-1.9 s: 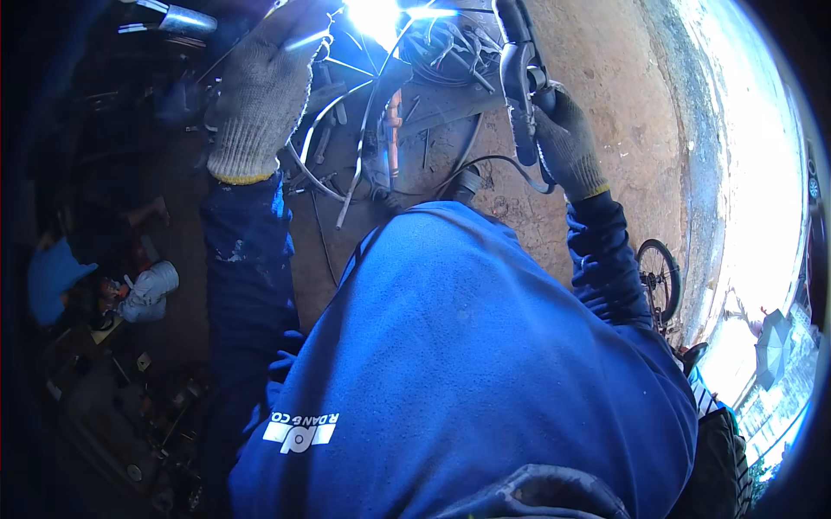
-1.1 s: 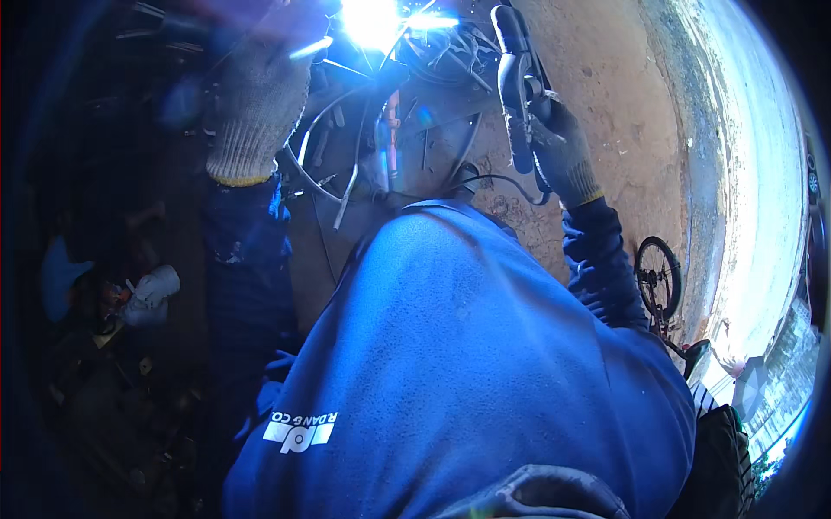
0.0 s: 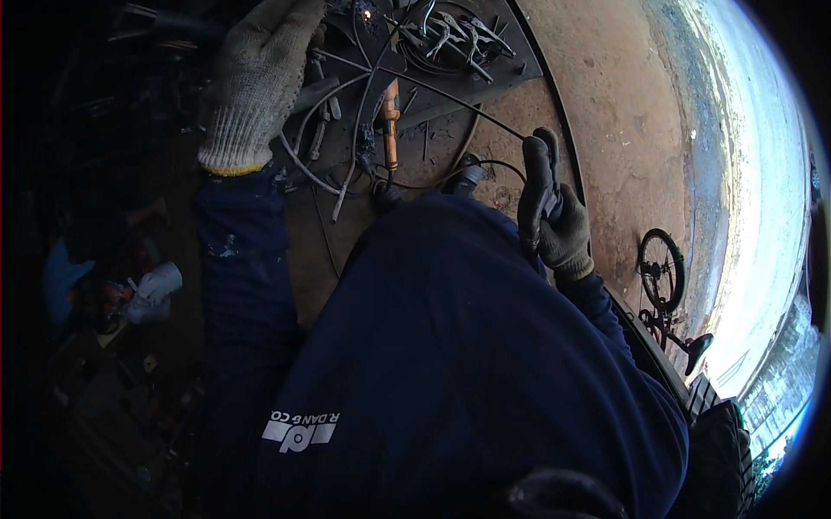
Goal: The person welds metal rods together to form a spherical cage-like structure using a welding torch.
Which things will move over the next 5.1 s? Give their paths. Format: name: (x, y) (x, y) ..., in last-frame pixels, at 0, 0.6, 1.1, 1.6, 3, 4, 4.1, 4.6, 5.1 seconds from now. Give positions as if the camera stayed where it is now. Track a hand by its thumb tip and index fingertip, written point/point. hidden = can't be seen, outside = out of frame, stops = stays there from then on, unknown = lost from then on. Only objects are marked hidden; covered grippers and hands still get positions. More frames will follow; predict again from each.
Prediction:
black welding electrode holder with rod: (539, 188) (532, 182) (541, 175) (523, 161) (512, 139) (548, 151) (544, 157) (540, 162) (523, 167)
left hand: (316, 2)/outside outside outside (330, 10)/outside outside outside outside outside outside
right hand: (528, 216)/(539, 185) (525, 210)/(534, 179) (531, 207)/(541, 179) (532, 207)/(544, 172) (517, 194)/(535, 168) (541, 200)/(550, 169) (540, 202)/(550, 171) (536, 208)/(545, 176) (531, 211)/(547, 176)

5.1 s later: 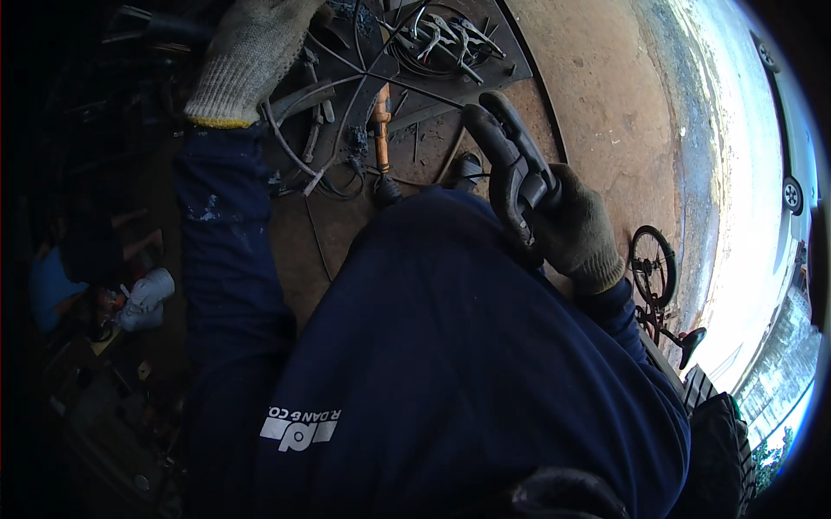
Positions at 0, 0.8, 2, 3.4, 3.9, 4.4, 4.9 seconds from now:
black welding electrode holder with rod: (513, 166) (509, 161) (511, 63) (500, 66) (514, 72) (494, 71) (495, 75)
spherical metal rod cage: (340, 73) (336, 77) (337, 72) (333, 74) (326, 82) (333, 77) (333, 80)
right hand: (522, 210)/(536, 174) (518, 209)/(527, 179) (513, 92)/(515, 87) (502, 96)/(509, 88) (516, 79)/(494, 81) (498, 101)/(504, 90) (504, 107)/(505, 96)

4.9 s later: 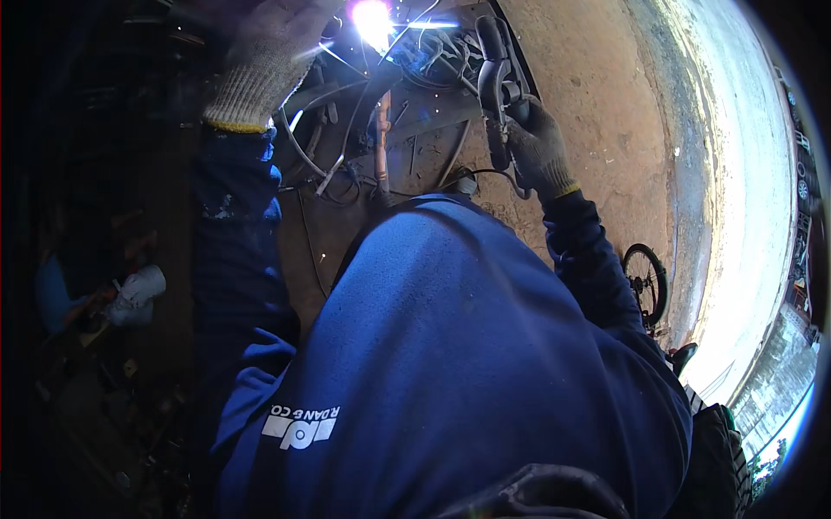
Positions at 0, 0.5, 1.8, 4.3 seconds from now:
black welding electrode holder with rod: (496, 88) (562, 198) (516, 181) (560, 279)
spherical metal rod cage: (347, 78) (343, 80) (350, 82) (295, 116)
left hand: outside outside outside (315, 139)/(325, 136)
right hand: (503, 119)/(504, 109) (539, 214)/(549, 191) (507, 212)/(517, 186) (544, 275)/(551, 269)

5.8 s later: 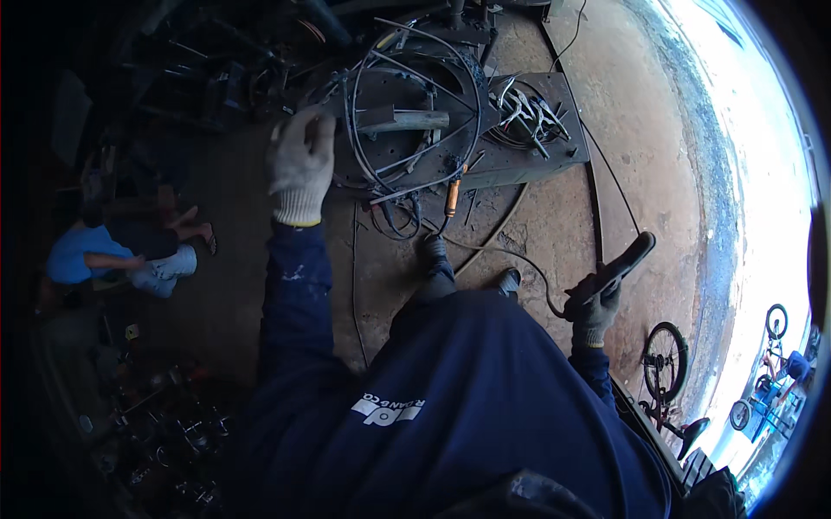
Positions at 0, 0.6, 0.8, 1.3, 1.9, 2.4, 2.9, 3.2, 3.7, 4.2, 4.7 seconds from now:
black welding electrode holder with rod: (610, 275) (600, 241) (603, 221) (581, 142) (574, 134) (585, 139) (596, 244) (584, 247) stops
spherical metal rod cage: (409, 117) (419, 112) (428, 98) (449, 97) (456, 101) (456, 99) (452, 100) (456, 103) (465, 103) stops
left hand: (315, 124)/(308, 116) (381, 70)/(370, 70) (400, 52)/(391, 49) (428, 36)/(428, 18) (435, 36)/(437, 18) (439, 36)/(437, 20) (434, 28)/(433, 13) (442, 30)/(438, 18) (453, 26)/(456, 12) (441, 24)/(440, 12) (457, 27)/(460, 13)
right hand: (590, 282)/(600, 269) (578, 247)/(588, 236) (584, 232)/(593, 220) (583, 166)/(587, 156) (581, 150)/(581, 150) (588, 163)/(588, 157) (587, 266)/(595, 242) (577, 270)/(587, 243) stops

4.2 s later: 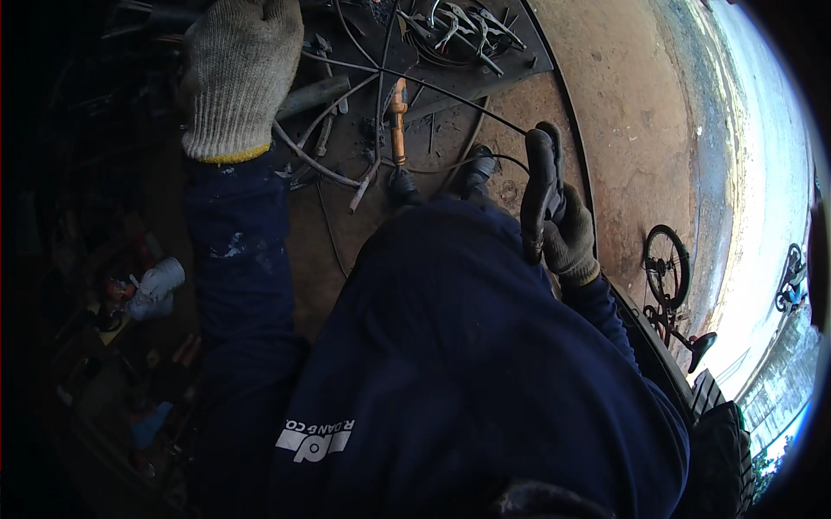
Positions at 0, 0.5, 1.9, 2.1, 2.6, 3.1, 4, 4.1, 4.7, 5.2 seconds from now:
black welding electrode holder with rod: (541, 188) (549, 191) (570, 193) (564, 191) (550, 182) (553, 184) (542, 188) (540, 187) (533, 185) (534, 185)
spherical metal rod cage: (340, 75) (342, 77) (334, 100) (335, 101) (342, 96) (343, 98) (353, 98) (356, 97) (355, 94) (352, 91)
left hand: outside outside (280, 48)/(288, 26) (285, 49)/(291, 19) (308, 36)/(308, 13) (307, 37)/(299, 9) (309, 37)/(308, 14) (310, 36)/(311, 14) (307, 38)/(305, 16) (293, 49)/(292, 23)
right hand: (536, 222)/(547, 183) (543, 225)/(552, 186) (558, 221)/(567, 184) (555, 220)/(564, 183) (546, 215)/(556, 175) (548, 216)/(552, 178) (535, 221)/(546, 182) (534, 220)/(544, 180) (528, 218)/(538, 177) (531, 219)/(537, 182)

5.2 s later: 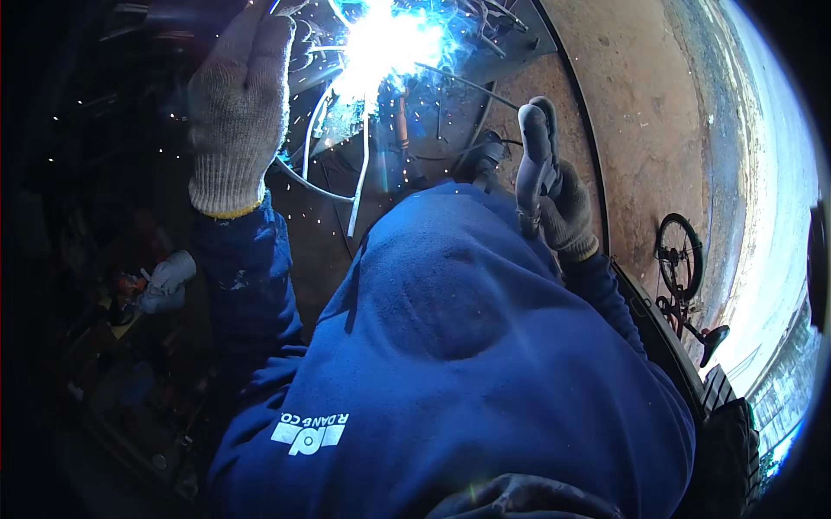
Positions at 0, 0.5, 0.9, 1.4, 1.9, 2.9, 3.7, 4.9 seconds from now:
black welding electrode holder with rod: (536, 162) (538, 168) (535, 167) (531, 165) (546, 168) (527, 163) (528, 163) (595, 158)
left hand: (274, 36)/(273, 12) (285, 18)/outside (283, 22)/(287, 3) (282, 26)/(280, 12) (282, 26)/(286, 1) (284, 31)/(278, 10) (286, 26)/(291, 5) (268, 37)/(266, 12)
right hand: (534, 197)/(539, 160) (530, 202)/(543, 163) (526, 201)/(540, 158) (526, 197)/(537, 162) (535, 199)/(544, 164) (524, 198)/(533, 158) (523, 198)/(537, 156) (583, 170)/(585, 133)

